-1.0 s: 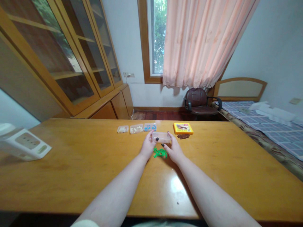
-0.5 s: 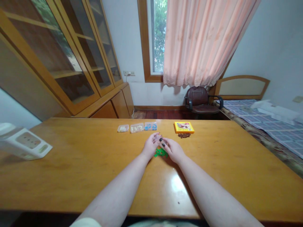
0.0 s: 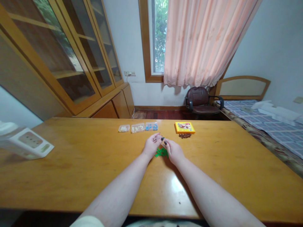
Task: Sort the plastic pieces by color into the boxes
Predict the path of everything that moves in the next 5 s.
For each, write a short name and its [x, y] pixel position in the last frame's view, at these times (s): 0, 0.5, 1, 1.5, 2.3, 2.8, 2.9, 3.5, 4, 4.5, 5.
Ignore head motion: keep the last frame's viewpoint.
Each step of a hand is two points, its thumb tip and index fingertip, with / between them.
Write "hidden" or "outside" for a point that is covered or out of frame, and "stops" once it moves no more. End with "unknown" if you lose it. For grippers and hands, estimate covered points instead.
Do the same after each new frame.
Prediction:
clear plastic hinged box: [160, 139] [164, 142] [169, 143] [171, 141] [161, 137] stops
small green plastic piece: hidden hidden hidden hidden hidden hidden hidden hidden [154, 148] [156, 141] hidden
left hand: [163, 139]/[160, 134] [164, 140]/[161, 134] [163, 140]/[163, 133] [164, 142]/[164, 136] [156, 138]/[156, 137] [153, 141]/[154, 142] [155, 145]/[156, 146] [154, 147]/[155, 148] [153, 148]/[153, 150] [155, 141]/[156, 141] [154, 148]/[155, 149]
right hand: [166, 143]/[161, 140] [170, 141]/[165, 141] [178, 133]/[174, 135] [179, 133]/[178, 134] [166, 141]/[165, 138] [166, 144]/[165, 140] [167, 144]/[165, 140] [168, 141]/[168, 142] [170, 151]/[166, 150] [169, 151]/[167, 151] [169, 147]/[168, 148]

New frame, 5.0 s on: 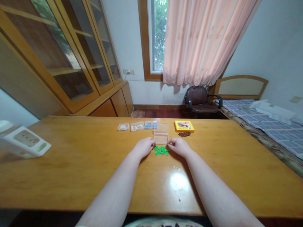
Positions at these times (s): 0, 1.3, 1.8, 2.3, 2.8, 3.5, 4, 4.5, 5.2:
small green plastic piece: hidden hidden hidden hidden hidden hidden [166, 154] [165, 141] [162, 136]
left hand: [153, 147]/[155, 147] [151, 148]/[150, 150] [155, 141]/[155, 140] [154, 148]/[154, 149] [154, 148]/[153, 150] [156, 145]/[157, 145] [155, 148]/[156, 149] stops
right hand: [168, 145]/[167, 146] [168, 143]/[167, 142] [169, 151]/[167, 150] [169, 149]/[168, 150] [168, 140]/[168, 141] [167, 149]/[167, 152] [169, 156]/[168, 155] [166, 142]/[165, 138] [164, 150]/[162, 151]

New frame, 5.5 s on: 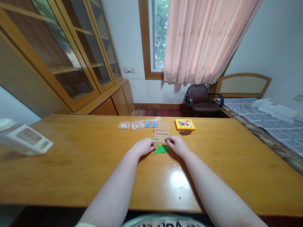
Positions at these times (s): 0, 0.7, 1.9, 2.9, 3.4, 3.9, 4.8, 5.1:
left hand: [154, 149]/[154, 149] [154, 148]/[155, 148] [155, 143]/[156, 144] [156, 147]/[156, 147] [164, 153]/[165, 152] [164, 154]/[163, 154] [160, 148]/[161, 147] [160, 148]/[162, 146]
right hand: [167, 141]/[165, 141] [168, 143]/[165, 143] [163, 154]/[160, 155] [168, 139]/[166, 140] [167, 140]/[169, 144] [167, 140]/[170, 147] [167, 154]/[165, 154] [167, 154]/[165, 154]

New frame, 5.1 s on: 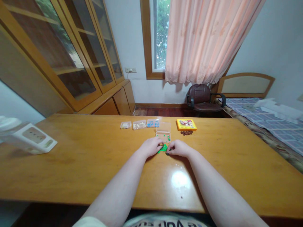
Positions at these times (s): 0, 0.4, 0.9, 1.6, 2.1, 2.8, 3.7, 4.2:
right hand: [169, 154]/[167, 154] [167, 151]/[168, 153] [169, 146]/[169, 148] [170, 150]/[169, 152] [171, 139]/[170, 139] [170, 150]/[168, 151] stops

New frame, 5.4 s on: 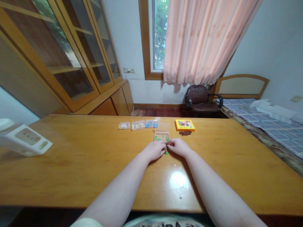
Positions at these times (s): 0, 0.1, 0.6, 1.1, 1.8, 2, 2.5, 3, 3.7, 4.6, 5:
left hand: [165, 151]/[165, 152] [165, 150]/[165, 151] [162, 142]/[163, 142] [159, 138]/[160, 138] [162, 147]/[163, 146] [161, 146]/[162, 146] [159, 147]/[160, 147] [157, 148]/[163, 146] [160, 148]/[160, 148] [160, 147]/[160, 148] [157, 138]/[158, 135]
right hand: [168, 146]/[166, 147] [167, 147]/[165, 147] [167, 147]/[167, 149] [168, 146]/[167, 146] [169, 144]/[169, 145] [169, 146]/[169, 147] [171, 145]/[170, 147] [171, 146]/[169, 147] [171, 147]/[169, 147] [170, 140]/[169, 138] [168, 153]/[168, 153]

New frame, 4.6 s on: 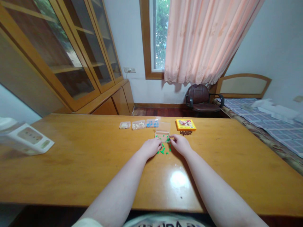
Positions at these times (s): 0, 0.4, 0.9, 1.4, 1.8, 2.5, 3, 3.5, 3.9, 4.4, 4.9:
left hand: [161, 147]/[160, 148] [158, 138]/[159, 135] [161, 143]/[161, 145] [168, 153]/[169, 151] [166, 147]/[166, 147] [154, 144]/[154, 144] [154, 146]/[156, 145] [153, 147]/[154, 147] [156, 140]/[157, 138] [156, 146]/[156, 147] [155, 147]/[156, 148]
right hand: [171, 140]/[169, 138] [169, 153]/[168, 153] [169, 141]/[168, 141] [172, 136]/[171, 137] [172, 136]/[171, 138] [173, 145]/[173, 146] [170, 141]/[170, 142] [165, 146]/[164, 147] [167, 148]/[164, 148] [166, 148]/[165, 148] [169, 139]/[167, 138]

